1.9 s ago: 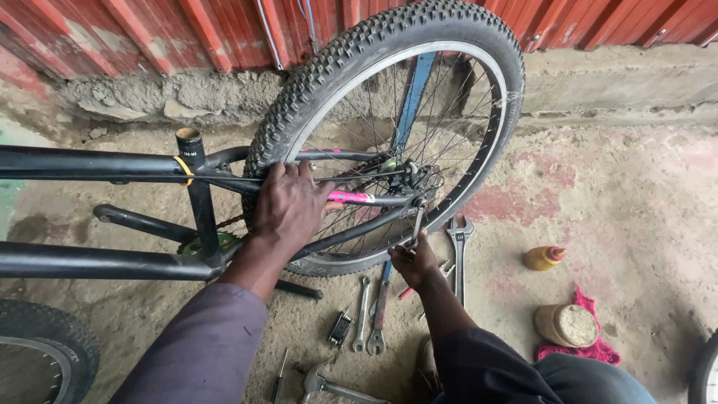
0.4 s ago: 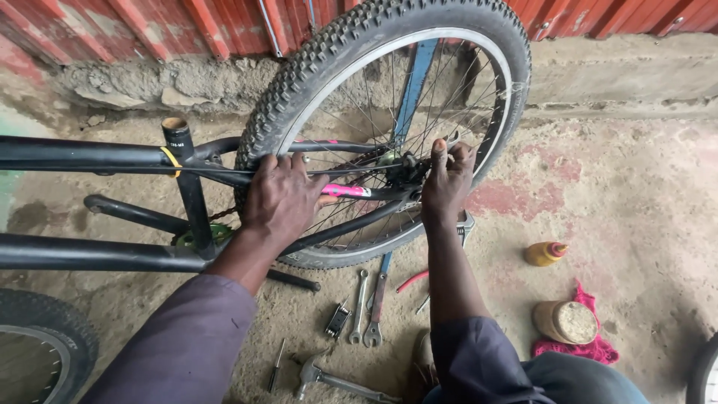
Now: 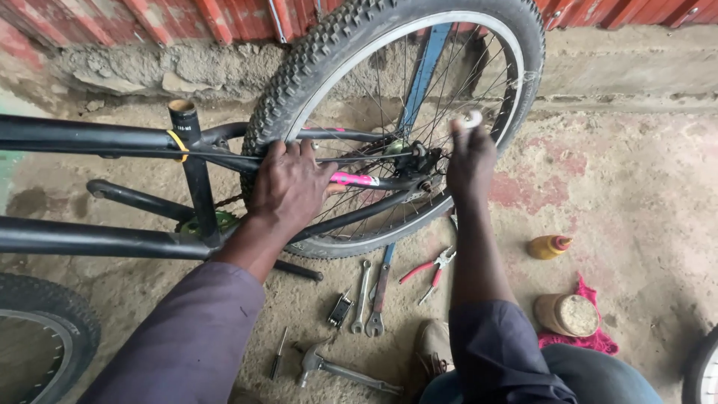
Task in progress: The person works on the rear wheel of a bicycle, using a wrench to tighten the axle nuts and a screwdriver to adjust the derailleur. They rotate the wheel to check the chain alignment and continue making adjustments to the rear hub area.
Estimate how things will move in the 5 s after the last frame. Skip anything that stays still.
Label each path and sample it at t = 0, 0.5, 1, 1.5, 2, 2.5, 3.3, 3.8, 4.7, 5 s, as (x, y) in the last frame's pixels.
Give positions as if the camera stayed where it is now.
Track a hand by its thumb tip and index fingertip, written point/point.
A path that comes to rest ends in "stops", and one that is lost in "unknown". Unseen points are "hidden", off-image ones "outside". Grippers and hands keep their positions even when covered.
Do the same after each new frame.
silver combination wrench: (463, 144) (410, 224) (401, 213) (439, 206) (410, 215) (396, 215) (408, 196) (464, 233) (431, 197) (433, 198)
right hand: (457, 127)/(455, 142) (419, 214)/(402, 224) (426, 200)/(413, 201) (429, 193)/(429, 209) (414, 209)/(398, 227) (424, 200)/(413, 199) (427, 191)/(421, 188) (456, 215)/(447, 235) (424, 192)/(417, 199) (424, 193)/(423, 197)

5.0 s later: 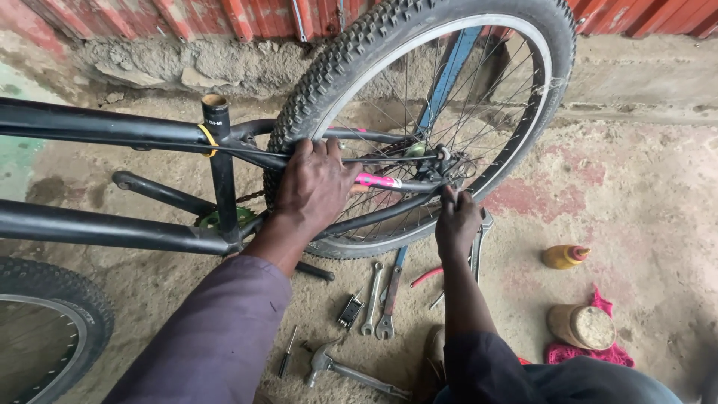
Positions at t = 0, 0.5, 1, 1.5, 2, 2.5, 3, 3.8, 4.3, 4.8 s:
silver combination wrench: (455, 202) (479, 211) (465, 214) (437, 214) (451, 217) (446, 221) (466, 208) (488, 171) (485, 164) (476, 161)
right hand: (447, 197)/(445, 200) (494, 215)/(475, 211) (479, 214)/(472, 212) (437, 214)/(438, 207) (462, 217)/(454, 215) (450, 223)/(448, 215) (470, 206)/(470, 202) (497, 161)/(480, 168) (520, 146)/(494, 149) (484, 146)/(467, 148)

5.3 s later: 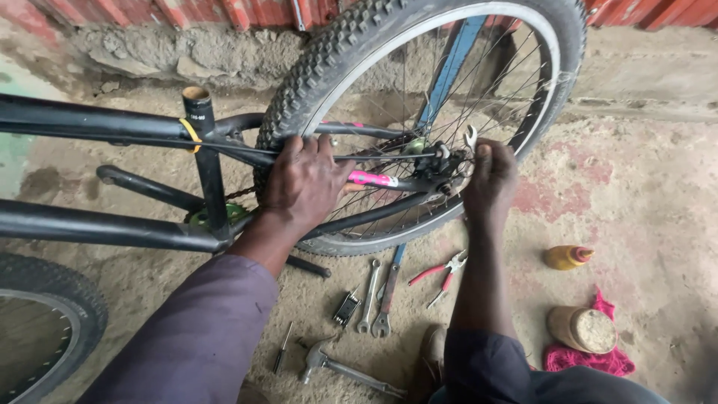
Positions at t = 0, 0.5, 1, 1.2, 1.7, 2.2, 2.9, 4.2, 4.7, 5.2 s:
black mountain bicycle: (209, 168) (210, 165) (208, 166) (208, 167) (209, 168) (210, 170) (207, 168) (213, 156) (231, 165) (229, 178)
silver combination wrench: (476, 157) (415, 225) (413, 218) (414, 220) (435, 215) (438, 219) (428, 197) (339, 126) (319, 144) (331, 161)
left hand: (346, 187)/(330, 171) (347, 186)/(332, 170) (349, 185)/(329, 171) (346, 185)/(328, 170) (345, 186)/(330, 171) (348, 182)/(332, 169) (343, 185)/(330, 171) (232, 219)/(219, 209) (245, 249)/(261, 264) (230, 263)/(236, 272)
right hand: (489, 146)/(472, 150) (434, 211)/(419, 214) (438, 205)/(431, 200) (443, 208)/(429, 205) (450, 202)/(429, 210) (443, 215)/(421, 228) (446, 195)/(443, 185) (307, 150)/(331, 146) (301, 171)/(331, 142) (315, 172)/(318, 147)

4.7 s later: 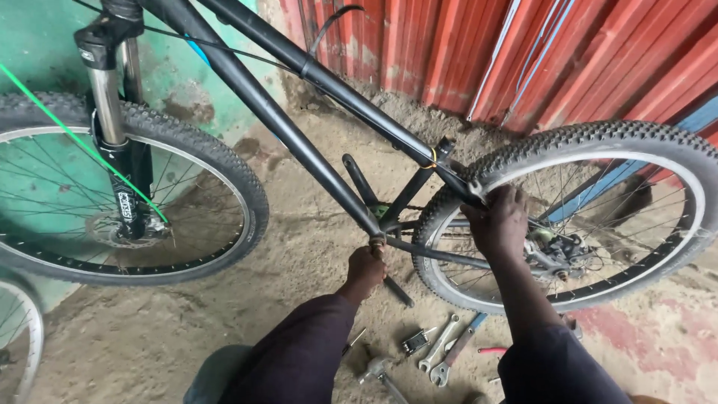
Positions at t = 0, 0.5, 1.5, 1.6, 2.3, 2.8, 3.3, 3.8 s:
black mountain bicycle: (411, 189) (414, 195) (410, 208) (411, 202) (406, 203) (399, 205) (406, 208) (405, 226)
silver combination wrench: (485, 200) (491, 213) (475, 220) (469, 218) (469, 224) (484, 182) (471, 177) (474, 196)
left hand: (381, 249)/(383, 266) (381, 249)/(373, 260) (169, 177)/(156, 176) (202, 170)/(196, 167) (242, 134)/(275, 141) (271, 134)/(270, 147) (272, 137)/(275, 157) (282, 155)/(278, 165)
right hand: (461, 212)/(494, 202) (475, 215)/(485, 201) (461, 227)/(471, 209) (458, 218)/(468, 207) (457, 227)/(467, 219) (472, 182)/(471, 180) (458, 161)/(442, 164) (455, 192)/(461, 193)

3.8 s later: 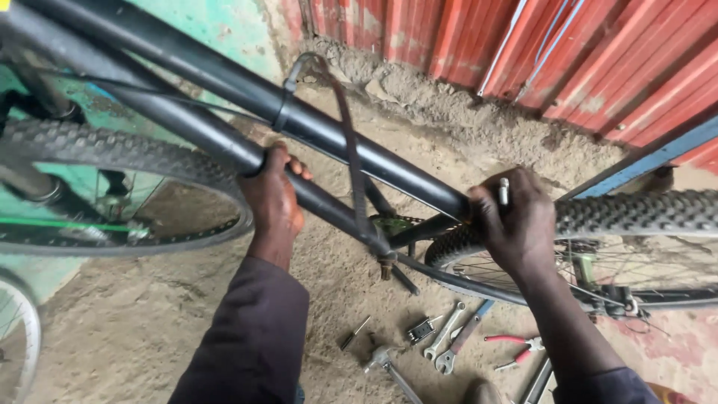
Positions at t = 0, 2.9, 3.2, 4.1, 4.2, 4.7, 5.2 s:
black mountain bicycle: (424, 228) (464, 205) (456, 194) (498, 178) (505, 184) (506, 220) (531, 238)
silver combination wrench: (504, 194) hidden hidden outside outside outside outside
left hand: (283, 146)/(279, 158) (417, 105)/(432, 124) (434, 99)/(439, 109) (470, 183)/(449, 178) (484, 226)/(465, 217) (477, 175)/(454, 178) (422, 179)/(432, 180)

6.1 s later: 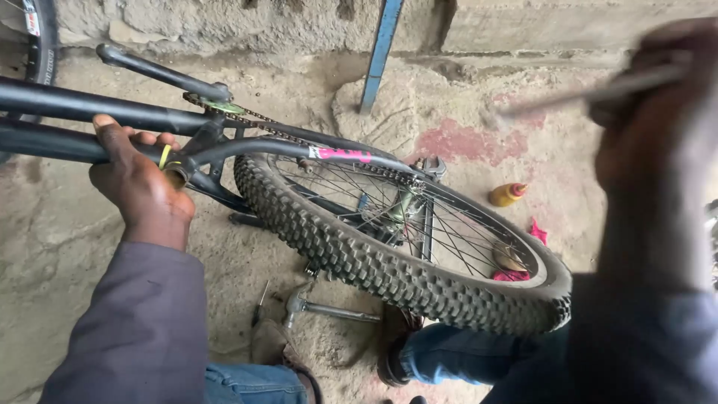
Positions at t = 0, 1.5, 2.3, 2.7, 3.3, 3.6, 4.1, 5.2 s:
black mountain bicycle: (200, 146) (186, 132) (199, 140) (196, 142) (189, 145) (195, 141) (197, 142) (201, 140)
silver combination wrench: (600, 90) (499, 194) (508, 144) (465, 176) (458, 171) (451, 162) (442, 165) (442, 165)
left hand: (96, 120)/(125, 134) (115, 124)/(119, 160) (347, 162)/(342, 154) (344, 163)/(336, 155) (335, 159)/(328, 151) (345, 167)/(335, 155) (344, 161)/(340, 152) (344, 152)/(338, 147)
right hand: (672, 56)/(648, 62) (514, 209)/(495, 200) (548, 165)/(528, 155) (483, 183)/(480, 183) (459, 174)/(458, 180) (461, 171)/(456, 170) (459, 187)/(455, 178) (454, 184)/(450, 180)

